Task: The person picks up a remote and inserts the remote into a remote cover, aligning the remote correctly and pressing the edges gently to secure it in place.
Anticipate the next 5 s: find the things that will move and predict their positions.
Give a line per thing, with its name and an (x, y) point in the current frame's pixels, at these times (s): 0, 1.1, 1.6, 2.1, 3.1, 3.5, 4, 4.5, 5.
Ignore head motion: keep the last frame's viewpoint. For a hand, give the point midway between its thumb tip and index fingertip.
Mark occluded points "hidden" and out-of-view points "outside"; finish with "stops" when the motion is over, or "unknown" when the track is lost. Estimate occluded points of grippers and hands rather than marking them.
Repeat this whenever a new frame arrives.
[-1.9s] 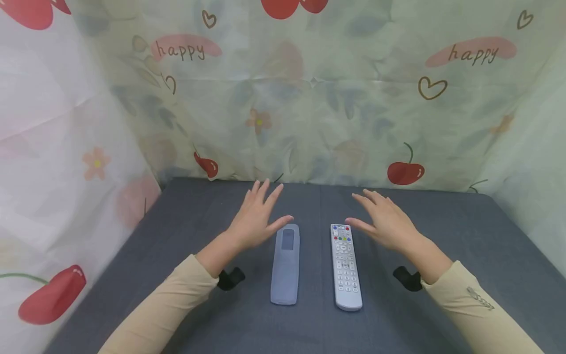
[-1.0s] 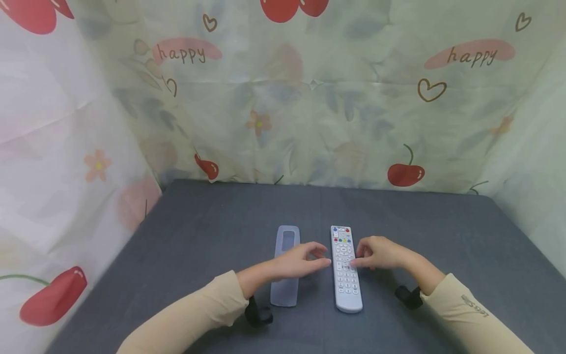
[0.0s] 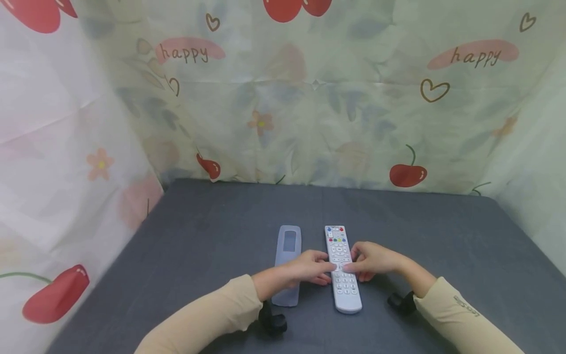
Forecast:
white remote control: (342, 267) (321, 241) (319, 233) (318, 229) (321, 222) (318, 227) stops
left hand: (330, 258) (311, 230) (307, 220) (307, 220) (308, 217) (309, 217) (308, 215) stops
right hand: (344, 262) (327, 240) (321, 231) (321, 228) (325, 221) (325, 223) (324, 219) stops

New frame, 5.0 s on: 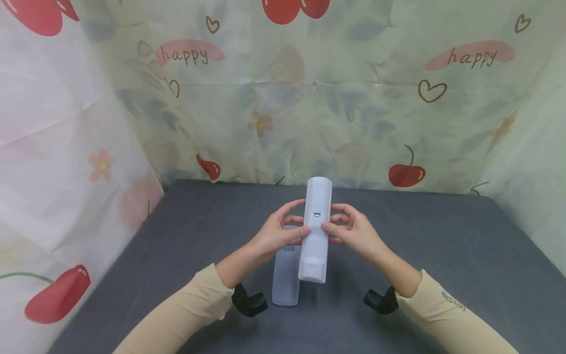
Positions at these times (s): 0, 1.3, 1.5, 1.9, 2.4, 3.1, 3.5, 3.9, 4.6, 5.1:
white remote control: (316, 229) (318, 228) (320, 224) (322, 221) (318, 221) (316, 216) (316, 216) (314, 219) (310, 219) (308, 218)
left hand: (306, 212) (293, 221) (285, 227) (279, 239) (280, 245) (279, 244) (279, 243) (279, 243) (279, 238) (279, 237)

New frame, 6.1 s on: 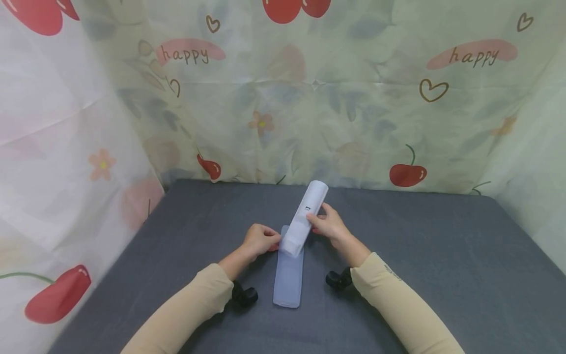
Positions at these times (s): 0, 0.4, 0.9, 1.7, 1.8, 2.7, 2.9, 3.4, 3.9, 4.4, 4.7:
white remote control: (304, 219) (303, 219) (300, 221) (301, 219) (303, 217) (315, 205) (315, 206) (307, 195) (307, 193) (311, 194) (312, 195)
translucent silicone remote cover: (289, 267) (290, 269) (289, 270) (289, 269) (291, 267) (309, 263) (310, 265) (308, 254) (306, 253) (311, 253) (314, 254)
left hand: (280, 237) (281, 237) (282, 236) (286, 233) (288, 231) (304, 225) (305, 226) (301, 217) (300, 213) (305, 212) (306, 212)
right hand: (312, 208) (310, 208) (307, 208) (307, 207) (309, 204) (319, 191) (319, 194) (326, 212) (321, 223) (324, 218) (324, 215)

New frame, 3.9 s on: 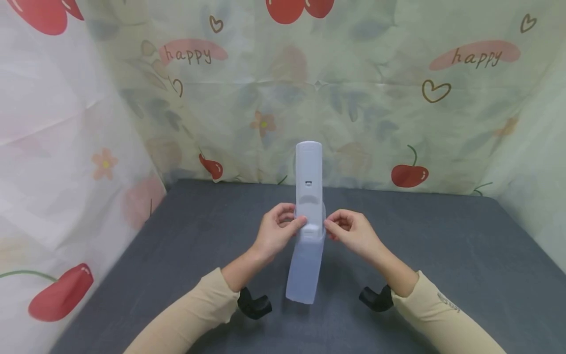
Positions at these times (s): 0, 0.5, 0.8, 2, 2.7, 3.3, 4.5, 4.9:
white remote control: (309, 194) (313, 195) (314, 195) (328, 193) (325, 199) (324, 201) (312, 202) (313, 200)
right hand: (323, 223) (326, 218) (326, 215) (329, 200) (326, 204) (325, 208) (326, 218) (326, 213)

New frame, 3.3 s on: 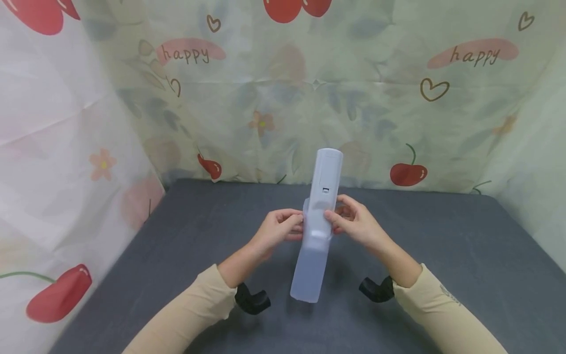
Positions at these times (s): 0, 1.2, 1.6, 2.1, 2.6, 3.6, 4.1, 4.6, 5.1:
white remote control: (323, 201) (310, 201) (312, 200) (317, 210) (332, 195) (323, 203) (322, 205) (312, 207) (311, 203)
right hand: (324, 207) (324, 217) (325, 213) (322, 208) (333, 196) (325, 202) (324, 203) (322, 207) (324, 219)

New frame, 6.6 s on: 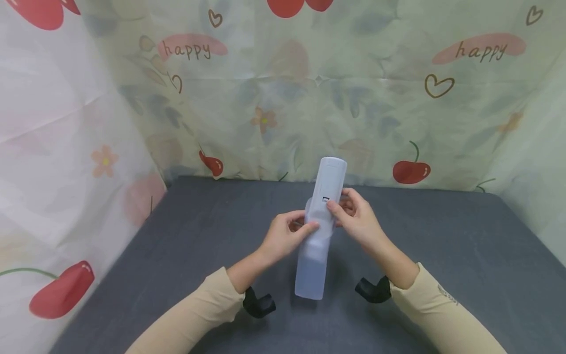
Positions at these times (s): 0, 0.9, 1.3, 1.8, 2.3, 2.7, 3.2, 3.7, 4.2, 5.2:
white remote control: (324, 209) (329, 207) (327, 210) (326, 210) (322, 211) (313, 202) (315, 203) (318, 205) (319, 205) (329, 204)
translucent silicone remote cover: (315, 250) (317, 243) (316, 247) (316, 247) (318, 248) (317, 240) (316, 241) (319, 243) (320, 243) (322, 238)
right hand: (328, 196) (332, 193) (329, 196) (329, 197) (326, 199) (329, 207) (329, 214) (332, 209) (332, 207) (335, 191)

